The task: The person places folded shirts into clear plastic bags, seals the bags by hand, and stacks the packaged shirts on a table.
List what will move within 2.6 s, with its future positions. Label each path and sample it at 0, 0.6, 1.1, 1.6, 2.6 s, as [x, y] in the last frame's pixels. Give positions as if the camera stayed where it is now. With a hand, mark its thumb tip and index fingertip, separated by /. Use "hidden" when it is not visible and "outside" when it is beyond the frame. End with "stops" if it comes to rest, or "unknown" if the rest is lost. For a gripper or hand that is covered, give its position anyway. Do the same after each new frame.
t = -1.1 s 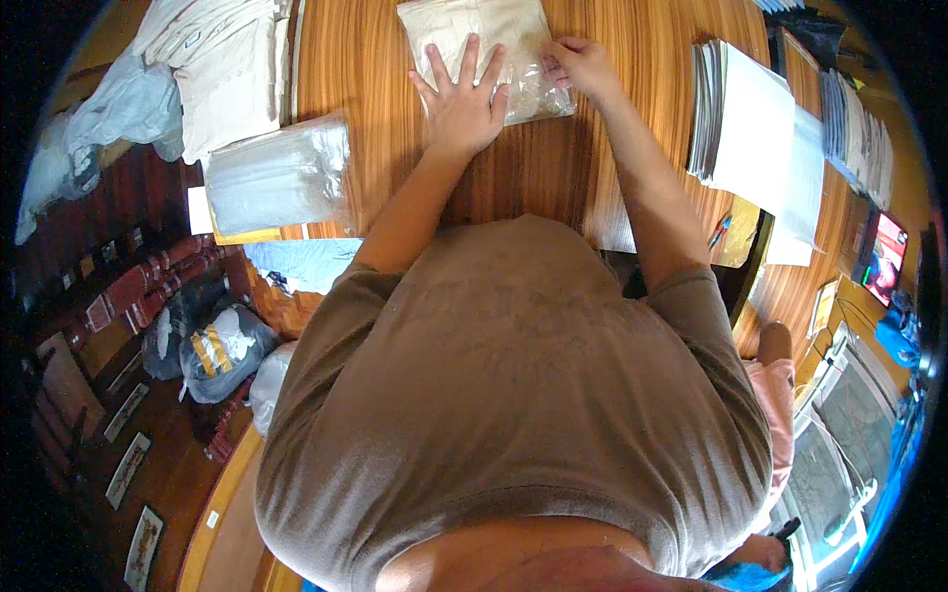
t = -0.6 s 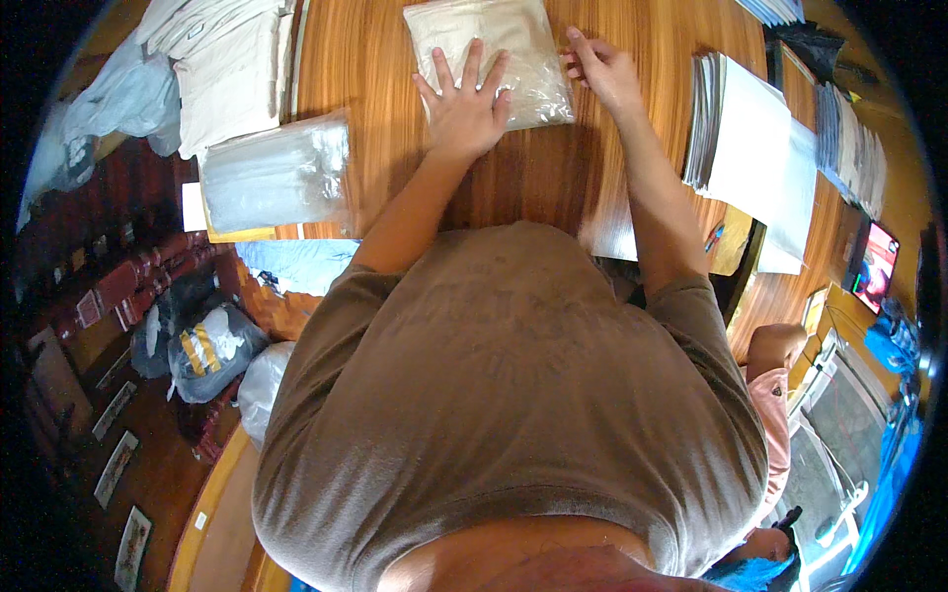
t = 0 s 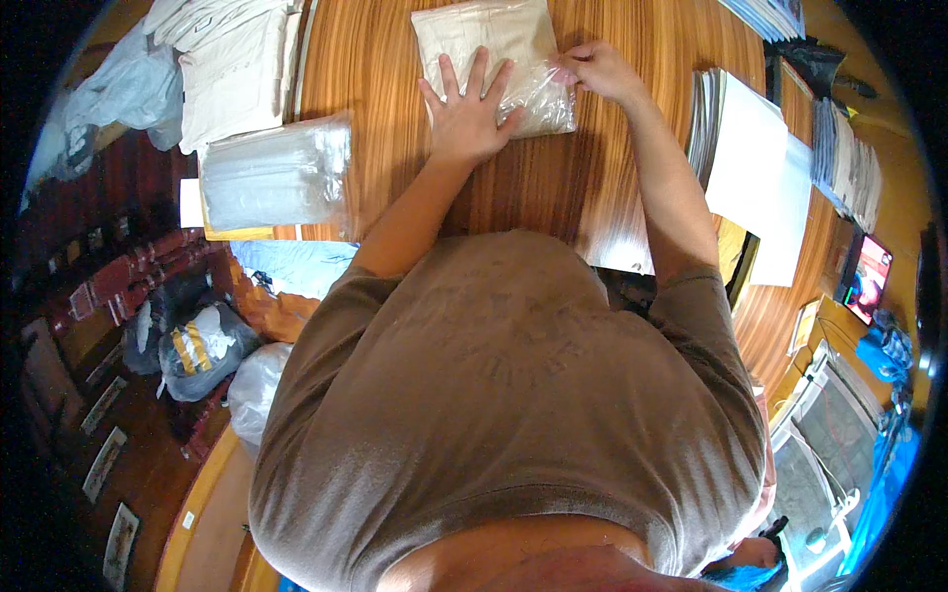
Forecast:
beige folded shirt in clear plastic bag: [495, 71] [494, 70] [494, 71] [505, 83] [521, 113]
left hand: [524, 111]/[509, 64] [536, 130]/[511, 65] [519, 125]/[507, 66] [464, 82]/[445, 45] [528, 110]/[523, 73]
right hand: [549, 57]/[555, 69] [553, 58]/[564, 72] [489, 110]/[491, 64] [533, 112]/[565, 78] [520, 104]/[534, 67]

